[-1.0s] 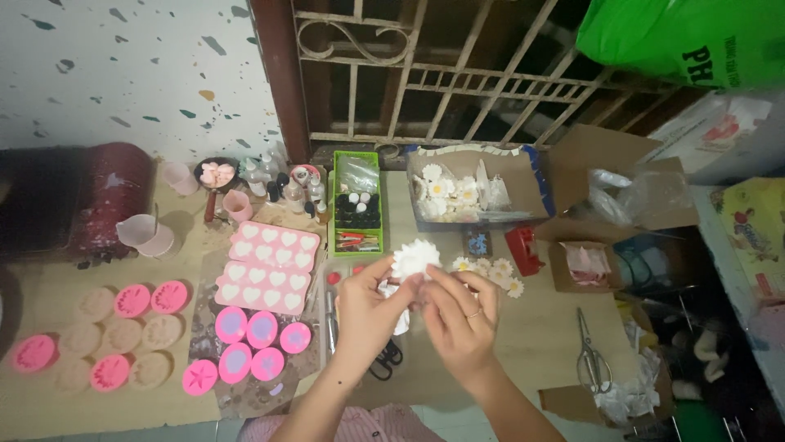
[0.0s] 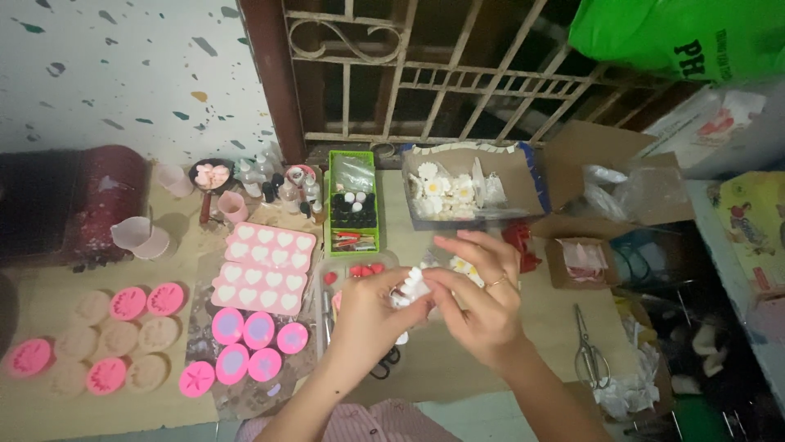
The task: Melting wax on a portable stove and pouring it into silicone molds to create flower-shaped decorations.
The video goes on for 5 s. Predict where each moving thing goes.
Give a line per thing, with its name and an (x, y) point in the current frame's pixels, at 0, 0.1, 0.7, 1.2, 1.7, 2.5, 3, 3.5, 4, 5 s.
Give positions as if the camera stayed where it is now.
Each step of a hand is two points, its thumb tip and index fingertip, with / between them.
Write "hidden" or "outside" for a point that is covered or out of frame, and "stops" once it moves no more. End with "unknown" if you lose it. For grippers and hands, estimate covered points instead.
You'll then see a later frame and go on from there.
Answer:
white wax daisy with yellow center: (415, 284) (416, 282) (432, 297) (431, 292) (433, 288) (435, 280) (466, 305) (450, 287) (431, 290) (450, 189)
crumpled white tissue: (400, 319) (399, 320) (407, 335) (401, 331) (403, 321) (406, 322) (408, 332) (409, 341) (403, 335) (341, 299)
left hand: (426, 301)/(421, 281) (427, 301)/(424, 283) (434, 316)/(437, 303) (437, 310)/(437, 304) (433, 293)/(438, 286) (433, 292)/(437, 285) (428, 307)/(458, 281) (432, 294)/(443, 281) (421, 296)/(426, 294) (332, 293)/(339, 279)
right hand: (434, 283)/(431, 269) (434, 282)/(433, 275) (455, 311)/(447, 313) (458, 330)/(446, 312) (463, 308)/(453, 263) (440, 303)/(461, 270) (492, 301)/(471, 287) (468, 298)/(457, 287) (427, 309)/(439, 263) (444, 201)/(465, 182)

